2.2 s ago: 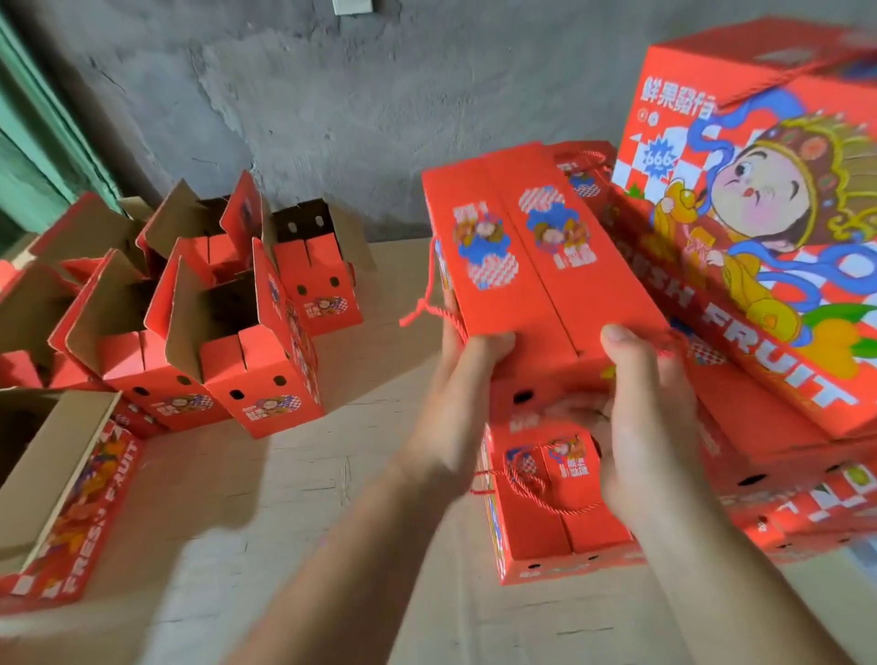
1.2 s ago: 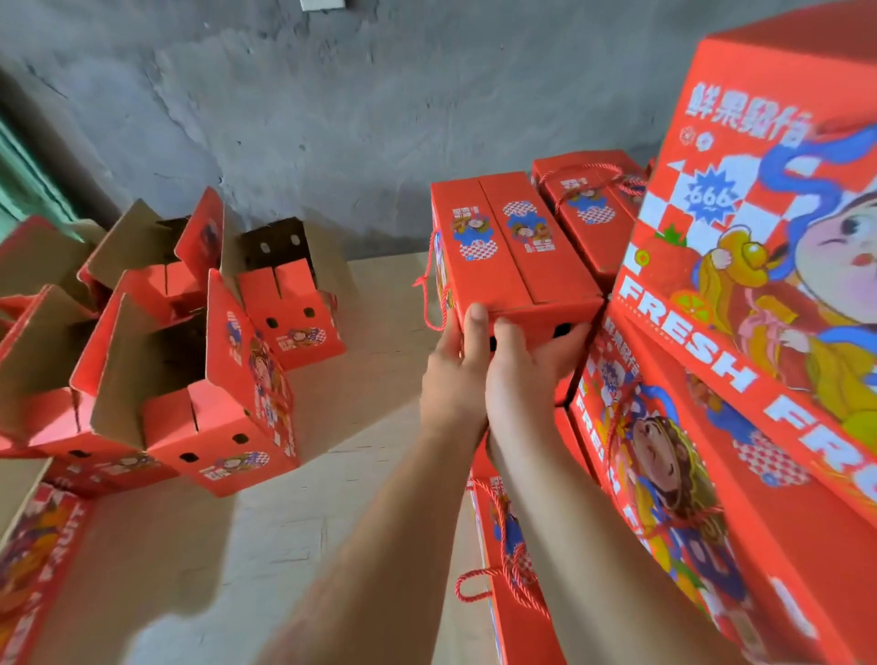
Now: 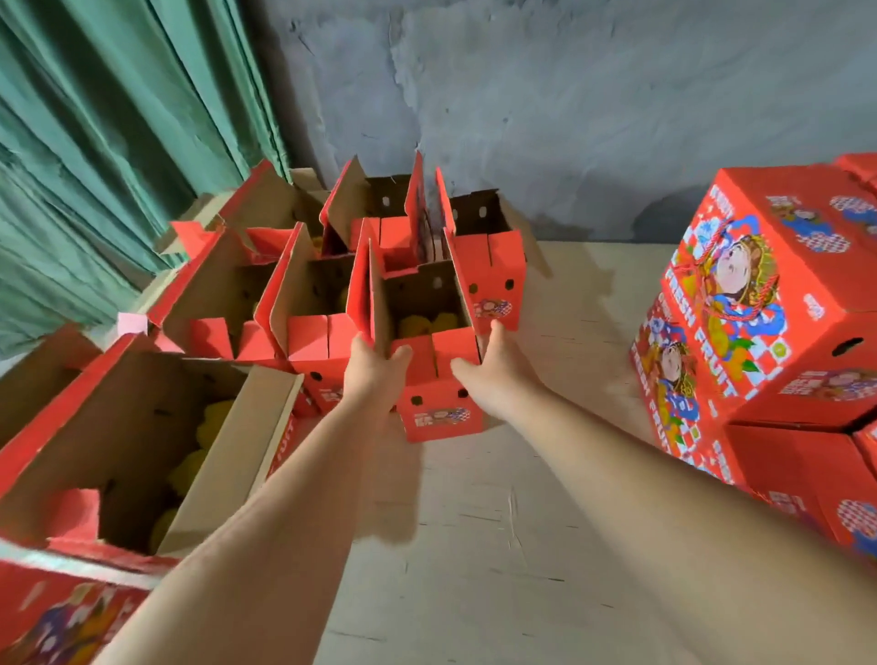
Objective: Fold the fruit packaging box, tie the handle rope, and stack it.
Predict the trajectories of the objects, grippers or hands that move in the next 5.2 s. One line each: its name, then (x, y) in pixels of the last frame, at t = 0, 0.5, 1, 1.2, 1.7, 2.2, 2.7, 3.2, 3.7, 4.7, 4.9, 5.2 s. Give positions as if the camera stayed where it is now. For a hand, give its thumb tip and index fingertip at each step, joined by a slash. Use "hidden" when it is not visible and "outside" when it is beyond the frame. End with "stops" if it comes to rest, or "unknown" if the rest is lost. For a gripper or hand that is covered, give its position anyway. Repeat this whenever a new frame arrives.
red fruit gift box: (430, 350) (450, 368) (560, 571) (553, 581) outside outside outside outside outside outside outside outside
left hand: (404, 348)/(376, 337) (410, 412)/(418, 438) outside (491, 651)/(411, 568) outside outside outside outside outside outside outside outside
right hand: (458, 356)/(488, 322) (519, 372)/(517, 397) (672, 580)/(705, 535) (698, 635)/(686, 562) outside outside outside outside outside outside outside outside

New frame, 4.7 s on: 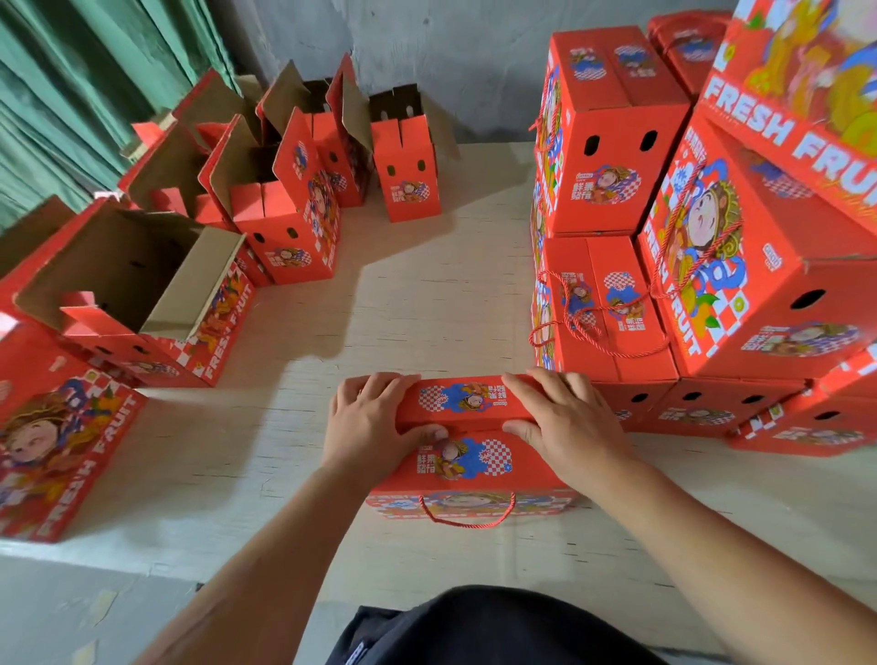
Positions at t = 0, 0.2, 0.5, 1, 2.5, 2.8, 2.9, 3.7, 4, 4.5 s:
red fruit gift box: (469, 446) (468, 444) (466, 444) (465, 447) (440, 438) (443, 435) (442, 438) (442, 433) (445, 428) (456, 427)
left hand: (446, 423)/(413, 370) (441, 423)/(413, 370) (390, 416)/(379, 401) (452, 505)/(433, 429) (417, 399)/(423, 374) (464, 447)/(429, 388) (469, 462)/(431, 390) (384, 424)/(370, 374) (423, 403)/(368, 329) (412, 334)/(396, 336)
right hand: (506, 423)/(510, 373) (504, 431)/(510, 370) (521, 455)/(544, 405) (512, 510)/(523, 429) (419, 375)/(454, 364) (440, 366)/(448, 318) (443, 365)/(448, 316) (456, 440)/(472, 373) (471, 419)/(480, 366) (476, 410)/(483, 354)

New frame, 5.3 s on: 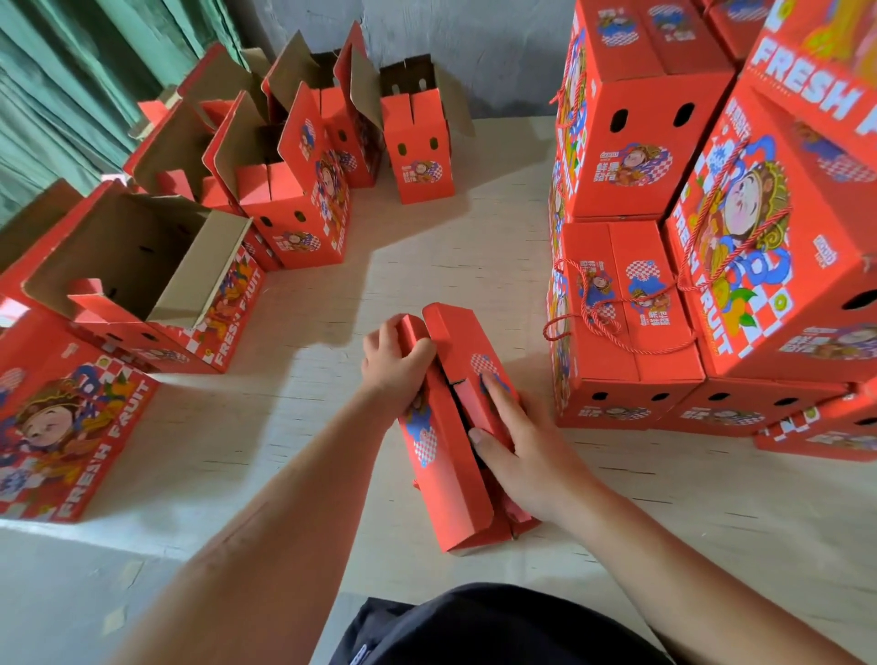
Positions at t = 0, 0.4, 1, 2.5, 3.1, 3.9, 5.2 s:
red fruit gift box: (459, 429) (464, 441) (484, 446) (490, 455) (490, 451) (490, 452) (484, 424)
left hand: (429, 343)/(411, 321) (410, 373)/(377, 378) (454, 491)/(434, 405) (399, 404)/(401, 390) (443, 427)/(435, 367) (448, 491)/(457, 415) (442, 386)/(422, 363)
right hand: (474, 425)/(489, 365) (503, 495)/(524, 393) (509, 499)/(532, 428) (578, 366)/(579, 342) (520, 428)/(533, 373) (515, 440)/(549, 398) (453, 408)/(468, 344)

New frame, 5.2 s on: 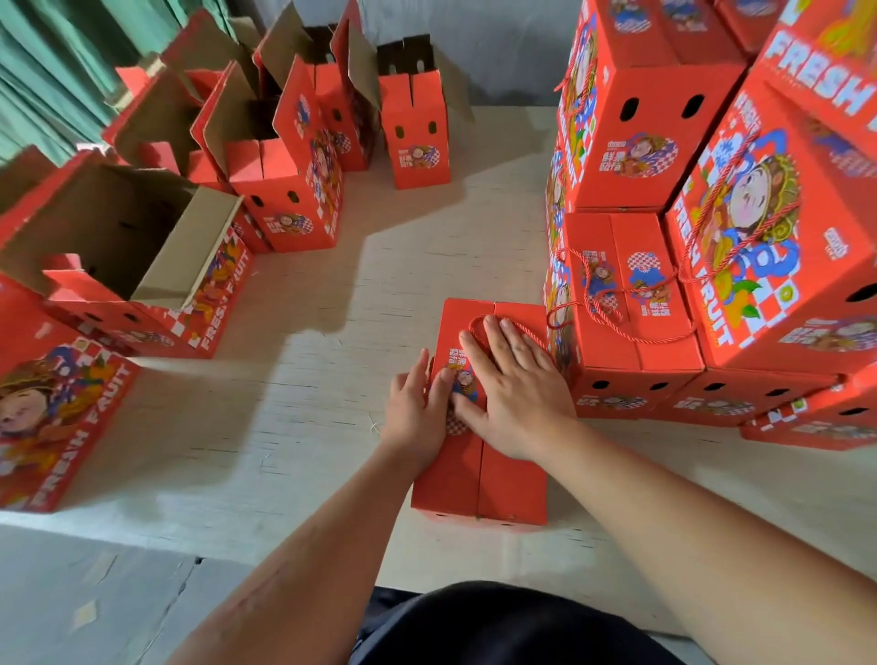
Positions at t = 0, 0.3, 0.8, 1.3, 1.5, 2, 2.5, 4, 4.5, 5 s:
red fruit gift box: (486, 411) (484, 410) (489, 424) (487, 429) (488, 442) (498, 446) (496, 383) (703, 230) (714, 188) (691, 226)
left hand: (444, 373)/(422, 350) (435, 368)/(434, 349) (441, 384)/(438, 356) (460, 357)/(480, 342) (488, 324)/(511, 311) (514, 322)/(492, 265) (401, 258)/(405, 244) (621, 179)/(623, 250) (650, 195)/(656, 186) (651, 192)/(651, 175)
right hand: (457, 394)/(472, 331) (447, 469)/(450, 412) (467, 390)/(477, 347) (456, 405)/(450, 370) (445, 436)/(453, 409) (490, 331)/(462, 346) (484, 52)/(414, 127) outside (660, 192)/(677, 154) (646, 110)/(689, 80)

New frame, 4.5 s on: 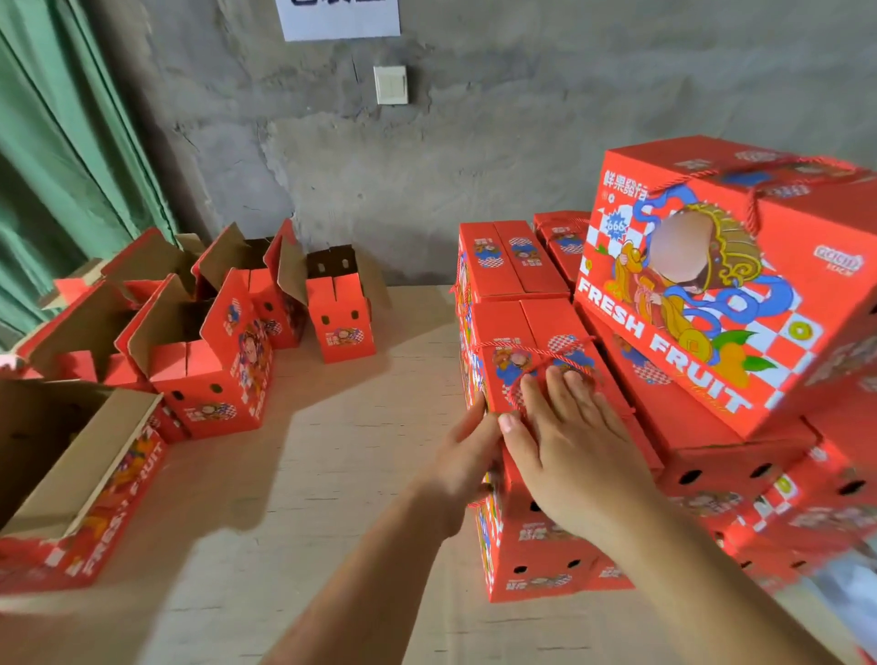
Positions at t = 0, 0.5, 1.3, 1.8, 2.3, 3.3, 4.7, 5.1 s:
red fruit gift box: (555, 404) (554, 425) (529, 426) stops
red fruit gift box: outside outside outside outside outside outside (382, 599) (376, 602)
left hand: (510, 410)/(518, 397) (511, 408)/(514, 385) (425, 563)/(447, 550) outside outside outside (266, 588)/(259, 527) (267, 588)/(204, 513)
right hand: (509, 420)/(526, 374) (500, 338)/(531, 309) (419, 642)/(416, 570) outside outside outside/(91, 646) (411, 618)/(431, 566) (402, 574)/(459, 516)

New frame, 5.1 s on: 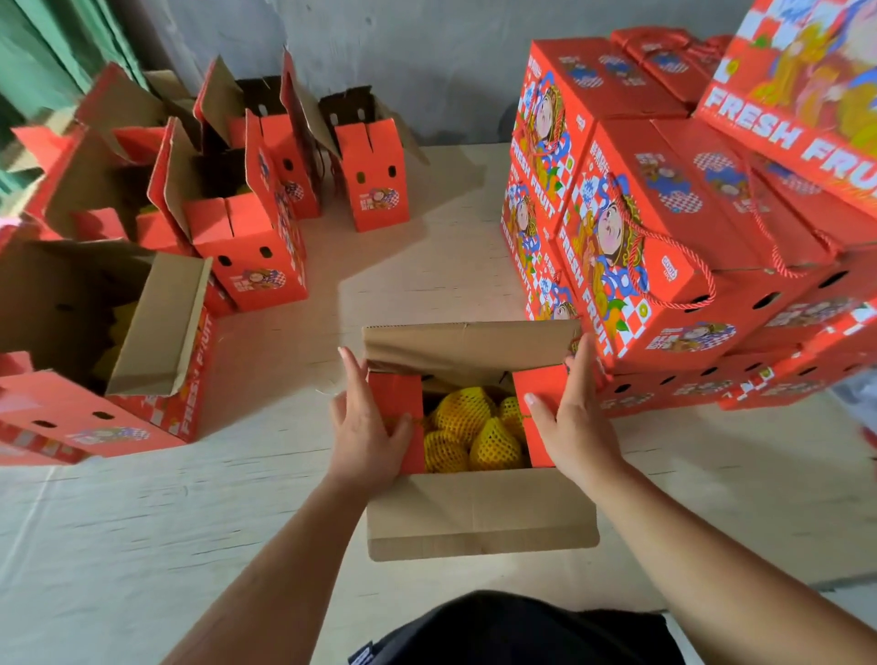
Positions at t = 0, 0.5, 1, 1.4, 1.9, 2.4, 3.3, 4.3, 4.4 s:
left hand: (405, 416)/(343, 350) (424, 407)/(403, 405) (456, 420)/(423, 361) (453, 401)/(421, 361) (391, 381)/(373, 357) (428, 406)/(419, 404) (392, 401)/(410, 367) (443, 413)/(445, 359) (439, 412)/(440, 351)
right hand: (529, 396)/(585, 341) (525, 393)/(553, 399) (503, 415)/(529, 357) (499, 421)/(524, 353) (563, 515)/(588, 428) (504, 446)/(536, 399) (533, 390)/(556, 423) (510, 430)/(528, 382) (509, 429)/(529, 365)

